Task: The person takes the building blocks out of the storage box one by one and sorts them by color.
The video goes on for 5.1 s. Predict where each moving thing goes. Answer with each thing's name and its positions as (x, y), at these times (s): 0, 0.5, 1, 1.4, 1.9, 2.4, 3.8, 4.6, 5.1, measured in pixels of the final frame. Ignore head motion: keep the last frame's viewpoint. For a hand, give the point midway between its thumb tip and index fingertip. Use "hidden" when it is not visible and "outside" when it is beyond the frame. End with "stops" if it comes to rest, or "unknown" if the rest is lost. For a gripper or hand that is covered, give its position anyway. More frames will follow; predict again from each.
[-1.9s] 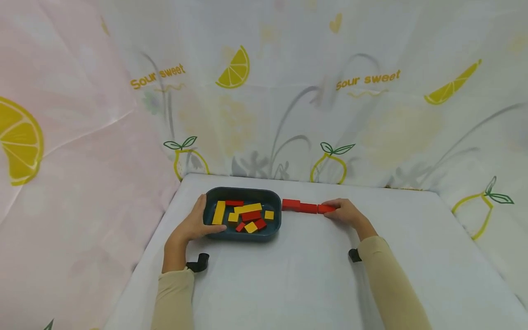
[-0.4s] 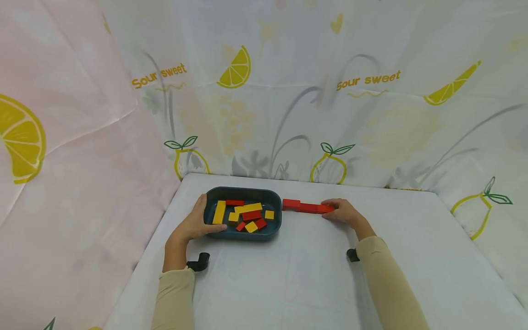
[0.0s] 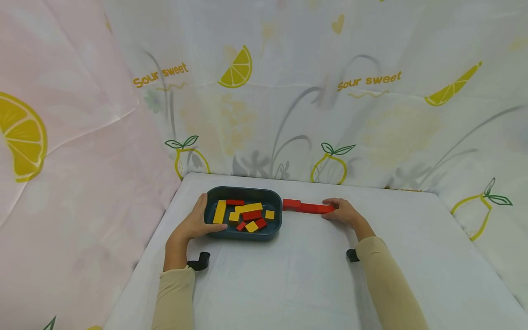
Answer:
right hand: (318, 209) (317, 208) (317, 190) (277, 178) (240, 194) (233, 197) (232, 208) stops

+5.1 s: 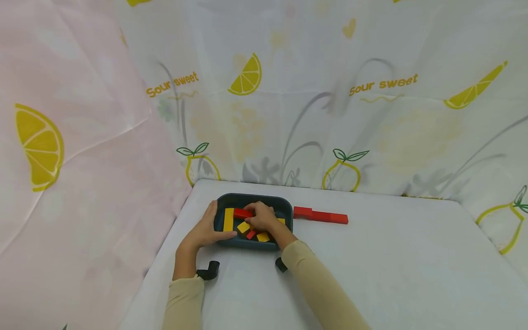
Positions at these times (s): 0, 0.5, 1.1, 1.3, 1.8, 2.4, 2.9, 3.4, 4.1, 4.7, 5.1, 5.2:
red rectangular block: (243, 213) (242, 211) (243, 208) (243, 208) (239, 206) (251, 208) (278, 205) (309, 203) (342, 206) (356, 213) (362, 216) (362, 217)
right hand: (239, 216) (237, 213) (238, 211) (237, 211) (233, 210) (247, 211) (274, 208) (304, 206) (339, 209) (354, 216) (360, 220) (360, 221)

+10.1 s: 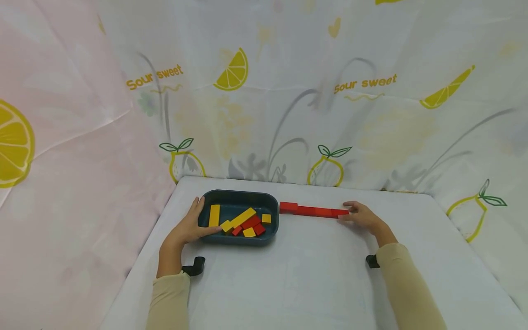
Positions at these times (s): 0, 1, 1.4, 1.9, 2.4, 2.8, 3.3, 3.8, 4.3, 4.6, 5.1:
red rectangular block: (251, 222) (251, 222) (251, 222) (248, 224) (250, 222) (249, 221) (249, 214) stops
right hand: (337, 212) (262, 197) (243, 221) (243, 224) (245, 225) (244, 223) (240, 217) stops

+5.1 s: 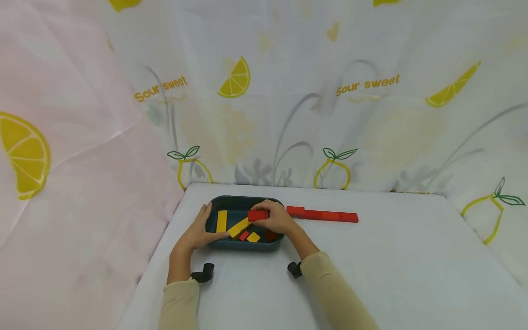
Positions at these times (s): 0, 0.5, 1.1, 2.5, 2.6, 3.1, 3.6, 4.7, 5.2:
red rectangular block: (258, 215) (258, 213) (259, 216) (279, 211) (288, 209) (341, 207) (365, 214) stops
right hand: (247, 217) (248, 215) (247, 218) (269, 213) (277, 212) (332, 209) (356, 217) stops

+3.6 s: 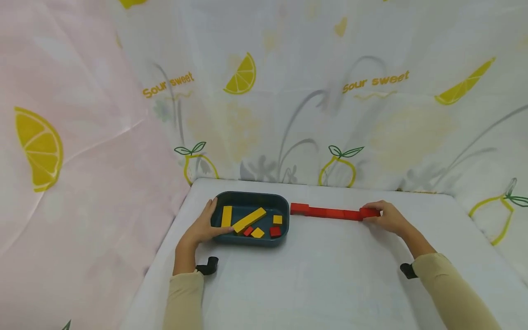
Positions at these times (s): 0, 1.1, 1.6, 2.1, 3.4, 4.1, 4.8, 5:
right hand: (361, 215) (364, 217) (362, 217) (361, 216) (362, 216) (361, 216) (363, 200) (348, 190)

